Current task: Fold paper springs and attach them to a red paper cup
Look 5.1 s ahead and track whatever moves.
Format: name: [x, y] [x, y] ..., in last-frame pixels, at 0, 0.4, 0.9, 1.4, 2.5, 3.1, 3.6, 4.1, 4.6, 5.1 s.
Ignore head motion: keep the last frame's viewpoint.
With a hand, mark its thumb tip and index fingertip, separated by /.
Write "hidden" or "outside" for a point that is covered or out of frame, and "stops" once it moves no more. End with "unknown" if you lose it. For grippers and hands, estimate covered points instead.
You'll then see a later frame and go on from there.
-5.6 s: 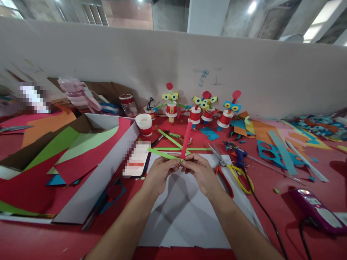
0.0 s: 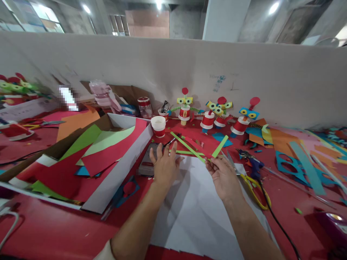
red and green paper strips joined into a spring: [211, 157] [210, 159] [200, 160] [198, 161] [197, 162] [193, 162] [195, 164] [195, 161] stops
left hand: [182, 156]/[176, 143] [172, 154]/[167, 142] [199, 161]/[201, 168] [198, 160]/[197, 165] [198, 163]/[199, 160] [194, 160]/[193, 158] [196, 163]/[194, 162] [196, 165]/[197, 165] [196, 165]/[196, 165] [194, 161]/[193, 165]
right hand: [210, 158]/[214, 158] [209, 159]/[212, 160] [199, 163]/[199, 162] [197, 164]/[200, 165] [199, 162]/[201, 160] [197, 161]/[197, 160] [198, 164]/[195, 162] [197, 163]/[196, 161] [197, 163]/[197, 162] [195, 163]/[194, 162]

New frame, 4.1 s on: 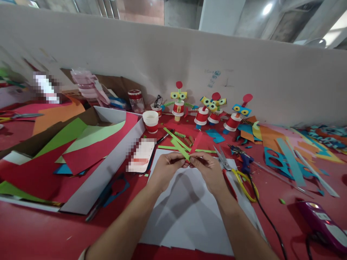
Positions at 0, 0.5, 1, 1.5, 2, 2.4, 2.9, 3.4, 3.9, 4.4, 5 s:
red and green paper strips joined into a spring: [189, 157] [189, 157] [188, 156] [189, 159] [198, 158] [192, 159] [189, 159] [187, 160] stops
left hand: [189, 161]/[190, 161] [189, 161]/[190, 161] [188, 157]/[187, 161] [190, 160]/[179, 159] [194, 162]/[183, 148] [193, 160]/[191, 163] [189, 159]/[189, 162] stops
right hand: [190, 159]/[190, 157] [190, 159]/[191, 158] [188, 159]/[187, 158] [188, 161]/[189, 163] [196, 158]/[196, 160] [190, 160]/[192, 163] [190, 161]/[189, 162] [189, 161]/[186, 161] [190, 161]/[191, 160] stops

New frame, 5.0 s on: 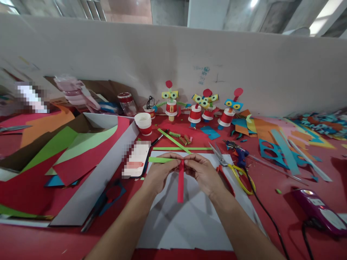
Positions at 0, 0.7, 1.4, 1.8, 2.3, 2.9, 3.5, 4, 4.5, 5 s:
red and green paper strips joined into a spring: [181, 162] [184, 156] [181, 163] [173, 157] [184, 159] [183, 163] [174, 156] [180, 158] stops
left hand: [181, 161]/[181, 159] [171, 153]/[172, 141] [180, 166]/[186, 163] [175, 155]/[171, 155] [183, 159]/[180, 158] [186, 167]/[181, 163] [177, 157]/[171, 155] [181, 158]/[177, 157] stops
right hand: [184, 161]/[186, 160] [187, 160]/[187, 156] [185, 168]/[182, 162] [198, 150]/[197, 147] [182, 160]/[182, 159] [184, 163]/[182, 167] [201, 151]/[190, 149] [181, 160]/[180, 161] [182, 158]/[182, 159] [184, 158]/[183, 157]

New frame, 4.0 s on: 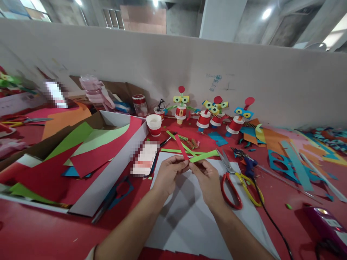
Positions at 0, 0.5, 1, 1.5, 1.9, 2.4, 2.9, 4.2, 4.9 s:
left hand: [191, 162]/[186, 160] [191, 161]/[187, 160] [191, 162]/[188, 160] [195, 165]/[192, 161] [193, 167]/[196, 163] [190, 160]/[187, 165] [190, 161]/[186, 158] [191, 163]/[188, 154] [194, 163]/[195, 162]

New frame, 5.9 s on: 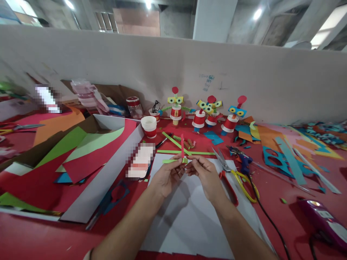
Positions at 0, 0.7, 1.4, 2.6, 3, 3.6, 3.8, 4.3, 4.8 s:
left hand: [184, 160]/[182, 156] [186, 162]/[178, 151] [188, 162]/[185, 158] [186, 162]/[185, 167] [185, 163]/[185, 164] [186, 163]/[184, 161] [185, 163]/[184, 162] [184, 164]/[182, 161] [186, 161]/[178, 152]
right hand: [191, 159]/[187, 158] [186, 163]/[186, 165] [187, 163]/[188, 167] [187, 162]/[187, 166] [186, 162]/[185, 164] [188, 165]/[189, 161] [188, 165]/[189, 161] [188, 165]/[187, 164] [187, 162]/[185, 159]

